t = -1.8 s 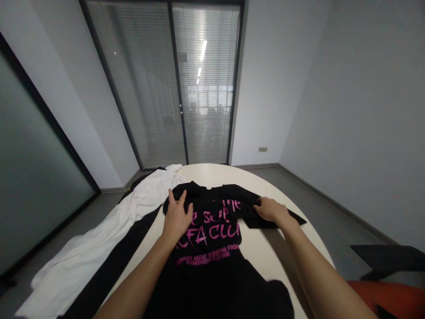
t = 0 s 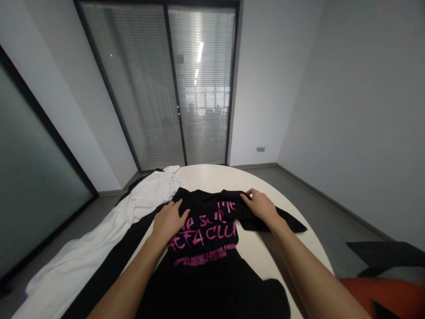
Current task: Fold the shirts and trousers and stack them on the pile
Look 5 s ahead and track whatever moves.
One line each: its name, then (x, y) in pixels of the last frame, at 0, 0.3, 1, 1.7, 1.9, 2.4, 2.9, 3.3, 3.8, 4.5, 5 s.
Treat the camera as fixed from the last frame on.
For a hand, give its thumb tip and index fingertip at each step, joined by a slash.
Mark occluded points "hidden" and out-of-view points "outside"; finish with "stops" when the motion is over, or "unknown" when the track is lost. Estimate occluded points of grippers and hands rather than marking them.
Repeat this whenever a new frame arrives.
left hand: (187, 209)/(181, 201) (177, 203)/(176, 203) (165, 179)/(154, 173) (168, 205)/(166, 193) (170, 207)/(163, 193) (170, 210)/(164, 199) (153, 197)/(147, 193) (168, 204)/(161, 197) (160, 199)/(158, 189) (173, 210)/(162, 201) (154, 201)/(149, 193)
right hand: (243, 195)/(247, 195) (246, 194)/(247, 196) (242, 194)/(246, 183) (250, 216)/(249, 208) (255, 204)/(250, 197) (265, 187)/(263, 186) (270, 186)/(268, 184) (248, 195)/(251, 181) (248, 187)/(251, 179) (265, 188)/(263, 184) (267, 189)/(264, 185)

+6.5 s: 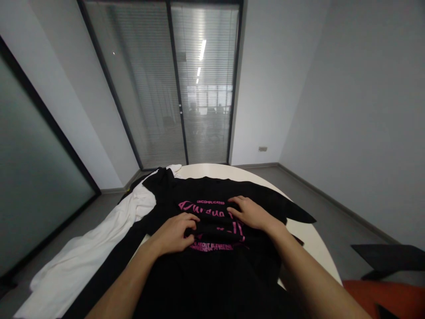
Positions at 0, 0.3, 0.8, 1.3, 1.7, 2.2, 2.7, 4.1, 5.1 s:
left hand: (193, 236)/(196, 235) (204, 246)/(205, 227) (202, 250)/(210, 229) (201, 245)/(211, 224) (206, 245)/(214, 223) (207, 246)/(215, 225) (207, 245)/(214, 224) (210, 236)/(215, 230) (212, 238)/(220, 229)
right hand: (228, 209)/(229, 203) (223, 208)/(230, 198) (219, 181)/(222, 180) (218, 177)/(221, 174) (208, 181)/(212, 176) (226, 181)/(228, 177) (257, 181)/(259, 180) (262, 191)/(258, 186) (269, 194)/(276, 198)

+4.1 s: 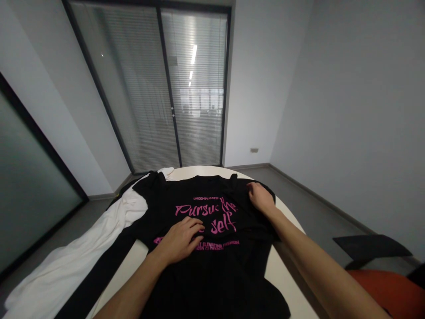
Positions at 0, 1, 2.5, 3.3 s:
left hand: (201, 238)/(206, 232) (203, 239)/(210, 230) (122, 191)/(115, 191) (159, 181)/(158, 177)
right hand: (250, 191)/(247, 187) (258, 194)/(265, 197) (226, 198)/(231, 188) (226, 198)/(232, 187)

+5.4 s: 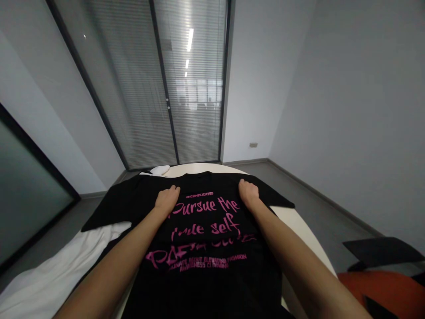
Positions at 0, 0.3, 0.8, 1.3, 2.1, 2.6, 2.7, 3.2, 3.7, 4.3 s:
black T-shirt with pink lettering: (205, 249) (205, 245) (202, 247) (203, 242) (204, 244) (205, 241) (205, 243) (208, 242) (207, 234) (206, 234)
left hand: (176, 192)/(178, 194) (180, 193)/(179, 192) (174, 208)/(178, 208) unknown
right hand: (244, 185)/(242, 185) (239, 183)/(239, 181) (230, 202)/(231, 198) (226, 195)/(228, 188) (233, 205)/(234, 201) (230, 201)/(230, 198) (225, 209)/(226, 210) (264, 211)/(273, 216) (251, 197)/(251, 192) (249, 211)/(248, 196)

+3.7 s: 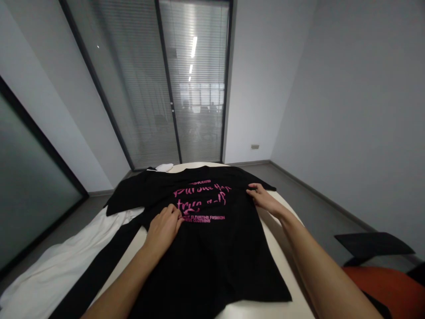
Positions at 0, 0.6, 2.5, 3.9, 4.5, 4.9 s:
black T-shirt with pink lettering: (207, 222) (206, 221) (208, 235) stops
left hand: (181, 219)/(179, 220) (211, 297)/(213, 274) outside (147, 219)/(143, 214) (162, 213)/(160, 194) (161, 214)/(158, 200)
right hand: (247, 190)/(247, 186) (245, 203)/(245, 190) (254, 185)/(259, 188) (270, 212)/(271, 205) (217, 232)/(215, 219) (212, 226)/(211, 218)

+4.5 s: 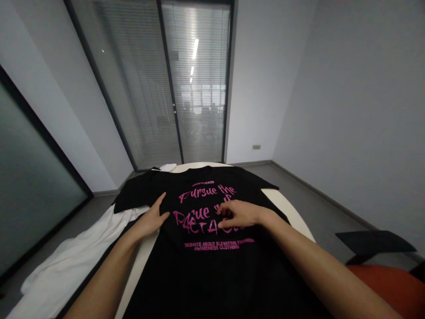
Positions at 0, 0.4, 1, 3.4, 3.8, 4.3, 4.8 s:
left hand: (168, 210)/(165, 192) (167, 210)/(163, 197) (163, 200)/(163, 205) (121, 181)/(117, 182) (124, 166)/(120, 163) (175, 186)/(179, 171) (164, 195)/(162, 186)
right hand: (220, 227)/(219, 216) (216, 222)/(215, 215) (153, 304)/(156, 283) (170, 258)/(163, 235) (171, 259)/(163, 229) (168, 255)/(163, 231) (180, 224)/(177, 218)

